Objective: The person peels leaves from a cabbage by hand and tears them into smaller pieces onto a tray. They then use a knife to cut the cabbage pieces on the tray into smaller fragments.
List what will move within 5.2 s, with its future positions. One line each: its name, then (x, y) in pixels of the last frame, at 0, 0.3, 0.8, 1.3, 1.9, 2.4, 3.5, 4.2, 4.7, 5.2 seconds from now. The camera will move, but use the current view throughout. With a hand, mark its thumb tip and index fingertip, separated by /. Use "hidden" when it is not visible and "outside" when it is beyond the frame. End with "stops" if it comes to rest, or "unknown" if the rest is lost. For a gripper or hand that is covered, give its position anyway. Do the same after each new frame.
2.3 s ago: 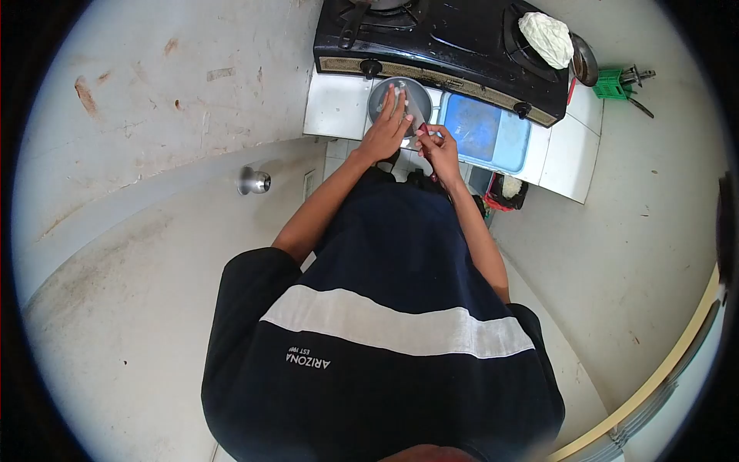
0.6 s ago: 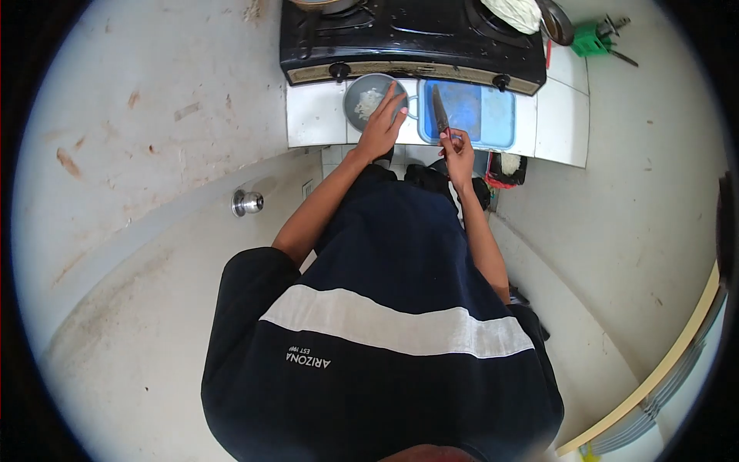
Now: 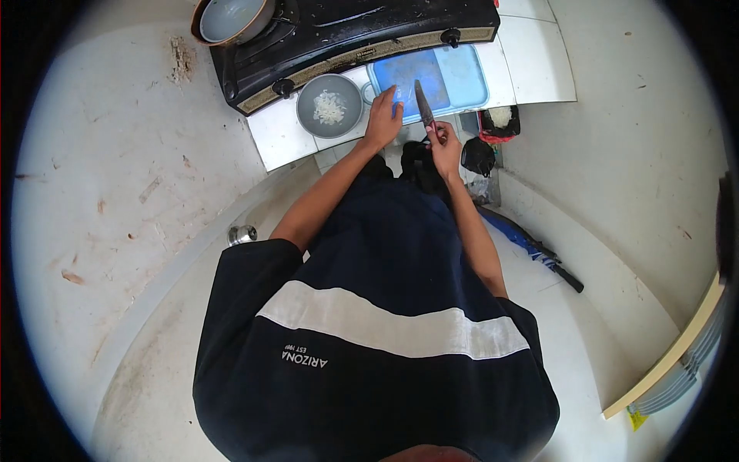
knife with red handle: (427, 118) (415, 122) (409, 119) (363, 113) (346, 108) (349, 109) (351, 112) (347, 111) (352, 107) (355, 114)
left hand: (401, 104)/(395, 86) (403, 103)/(397, 86) (392, 100)/(388, 85) (331, 107)/(326, 94) (331, 120)/(327, 100) (335, 118)/(332, 98) (304, 100)/(311, 92) (279, 107)/(312, 94) (279, 106)/(313, 94) (309, 101)/(321, 90)
right hand: (429, 128)/(433, 126) (413, 132)/(418, 128) (409, 129)/(413, 124) (368, 122)/(373, 115) (354, 115)/(358, 111) (356, 114)/(360, 111) (362, 120)/(367, 114) (358, 121)/(362, 112) (361, 116)/(367, 106) (361, 117)/(365, 112)

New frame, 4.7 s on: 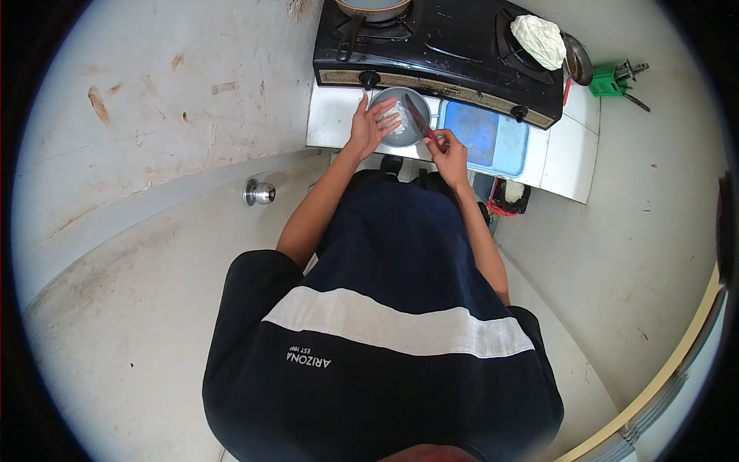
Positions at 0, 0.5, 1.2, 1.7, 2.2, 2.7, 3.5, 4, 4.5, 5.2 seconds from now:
knife with red handle: (426, 129) (427, 136) (463, 160) (481, 138) (473, 117) stops
pale cabbage wedge: (539, 42) (539, 42) (539, 42) (539, 42) (539, 42) (539, 42) (549, 40) (578, 65) (537, 114) (505, 180)
left hand: (364, 93)/(394, 100) (395, 104)/(402, 100) (448, 126)/(448, 111) (466, 131)/(460, 117) (465, 125)/(457, 107) (504, 73)/(501, 61) (530, 8)/(527, 18) (575, 44)/(562, 15) (528, 78)/(541, 85) (494, 132)/(512, 147)
right hand: (427, 140)/(434, 134) (429, 141)/(431, 139) (471, 177)/(472, 164) (505, 152)/(506, 143) (499, 130)/(502, 119) (556, 119)/(558, 116) (553, 62)/(575, 48) (580, 99)/(573, 79) (540, 152)/(532, 142) (544, 178)/(554, 158)

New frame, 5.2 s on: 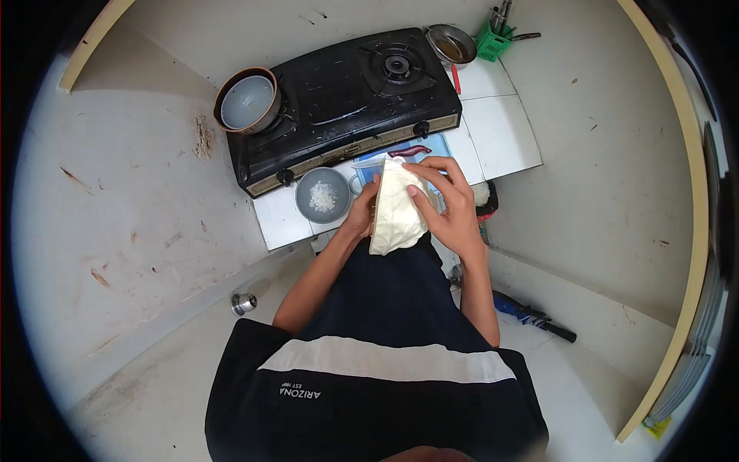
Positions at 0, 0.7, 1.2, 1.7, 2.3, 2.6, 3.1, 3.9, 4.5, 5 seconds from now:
pale cabbage wedge: (400, 208) (392, 209) (391, 211) (389, 204) (381, 199) (376, 198) (364, 196) (362, 178) (359, 170) (365, 165)
left hand: (372, 173)/(404, 172) (374, 176)/(397, 175) (377, 177)/(399, 179) (369, 171)/(393, 172) (367, 167)/(397, 167) (370, 167)/(394, 162) (394, 205)/(389, 167) (355, 164)/(384, 169) (343, 160)/(374, 158) (345, 156)/(380, 159)
right hand: (414, 189)/(410, 166) (406, 194)/(391, 174) (406, 193)/(404, 182) (402, 176)/(401, 169) (389, 167)/(386, 150) (386, 171)/(385, 157) (368, 165)/(373, 152) (360, 143)/(378, 139) (362, 135)/(374, 129) (370, 130)/(380, 122)

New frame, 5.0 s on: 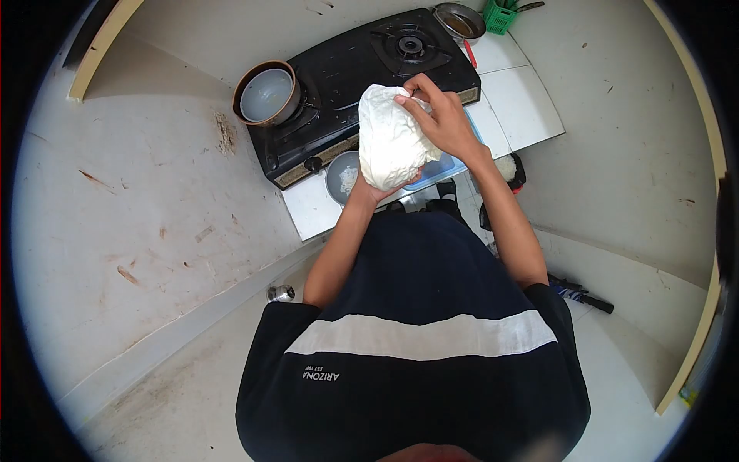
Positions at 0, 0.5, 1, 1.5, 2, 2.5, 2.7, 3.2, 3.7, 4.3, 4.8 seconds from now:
pale cabbage wedge: (395, 140) (396, 140) (392, 151) (393, 151) (393, 153) (389, 152) (389, 152) (390, 156) (391, 161) (378, 160) (386, 159)
left hand: (374, 134)/(409, 134) (375, 135)/(405, 130) (364, 134)/(403, 126) (374, 135)/(409, 126) (372, 135)/(411, 129) (369, 144)/(403, 135) (367, 142)/(402, 134) (367, 145)/(403, 137) (369, 150)/(398, 139) (370, 149)/(394, 140) (378, 156)/(397, 144)
right hand: (399, 100)/(407, 92) (400, 107)/(409, 97) (421, 119)/(418, 116) (421, 138)/(420, 132) (425, 141)/(426, 133) (417, 153)/(420, 146) (419, 150)/(423, 146) (419, 155)/(423, 147) (424, 159)/(426, 156) (428, 159)/(425, 154) (413, 160)/(414, 151)

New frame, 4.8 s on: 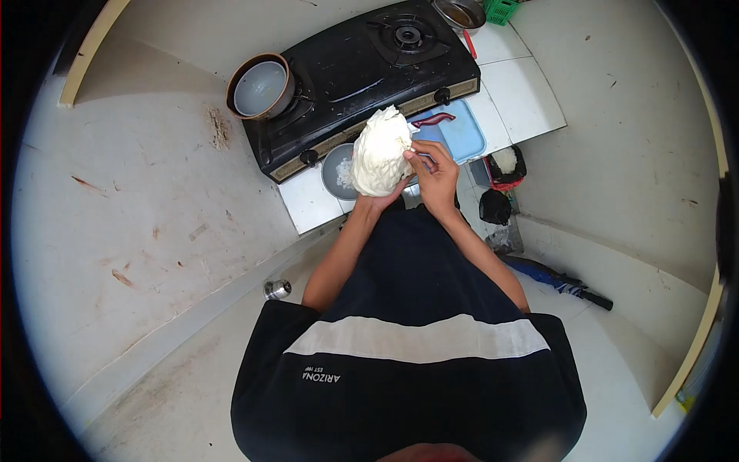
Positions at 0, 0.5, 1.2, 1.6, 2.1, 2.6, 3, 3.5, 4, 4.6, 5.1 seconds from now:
pale cabbage wedge: (381, 152) (396, 147) (402, 110) (444, 92) (467, 98) (467, 103) (466, 94) (459, 87) (457, 90) (464, 84) (464, 83)
left hand: (373, 149)/(393, 137) (385, 135)/(410, 128) (369, 107)/(390, 86) (414, 85)/(394, 67) (446, 88)/(427, 75) (459, 98)/(431, 84) (481, 100)/(450, 76) (464, 110)/(463, 89) (462, 120)/(478, 99) (465, 95)/(460, 84) (464, 93)/(452, 82)
right hand: (409, 154)/(410, 145) (438, 136)/(439, 136) (445, 104)/(424, 104) (476, 86)/(441, 87) (495, 85)/(455, 86) (490, 92)/(454, 97) (479, 117)/(454, 98) (467, 111)/(448, 94) (465, 106)/(450, 94) (468, 105)/(456, 89) (468, 106)/(460, 84)

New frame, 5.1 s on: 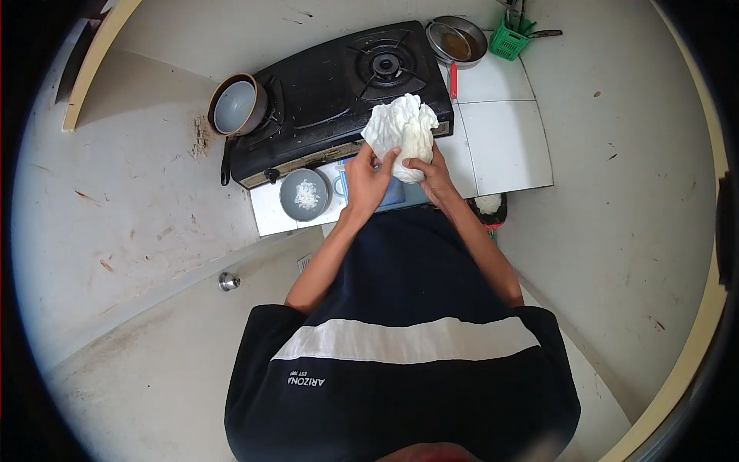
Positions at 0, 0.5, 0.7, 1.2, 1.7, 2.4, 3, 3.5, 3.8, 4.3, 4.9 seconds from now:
pale cabbage wedge: (406, 137) (407, 138) (407, 138) (403, 149) (425, 146) (466, 162) (403, 145) (390, 168) (385, 169) stops
torn cabbage leaf piece: hidden hidden hidden (356, 114) (366, 157) (417, 163) hidden hidden hidden hidden hidden
left hand: (395, 152)/(388, 137) (395, 159)/(395, 151) (393, 159)/(396, 154) (368, 123)/(366, 124) (372, 163)/(366, 150) (418, 169)/(408, 158) (378, 146)/(397, 135) (378, 159)/(393, 152) (374, 159)/(386, 152) (379, 156)/(389, 151) (369, 149)/(389, 147)
right hand: (404, 163)/(413, 133) (403, 168)/(408, 138) (401, 169)/(412, 134) (405, 179)/(412, 139) (425, 171)/(430, 141) (462, 183)/(471, 158) (396, 186)/(433, 137) (400, 185)/(386, 159) (397, 187)/(392, 164) (401, 188)/(393, 164) (403, 183)/(386, 160)

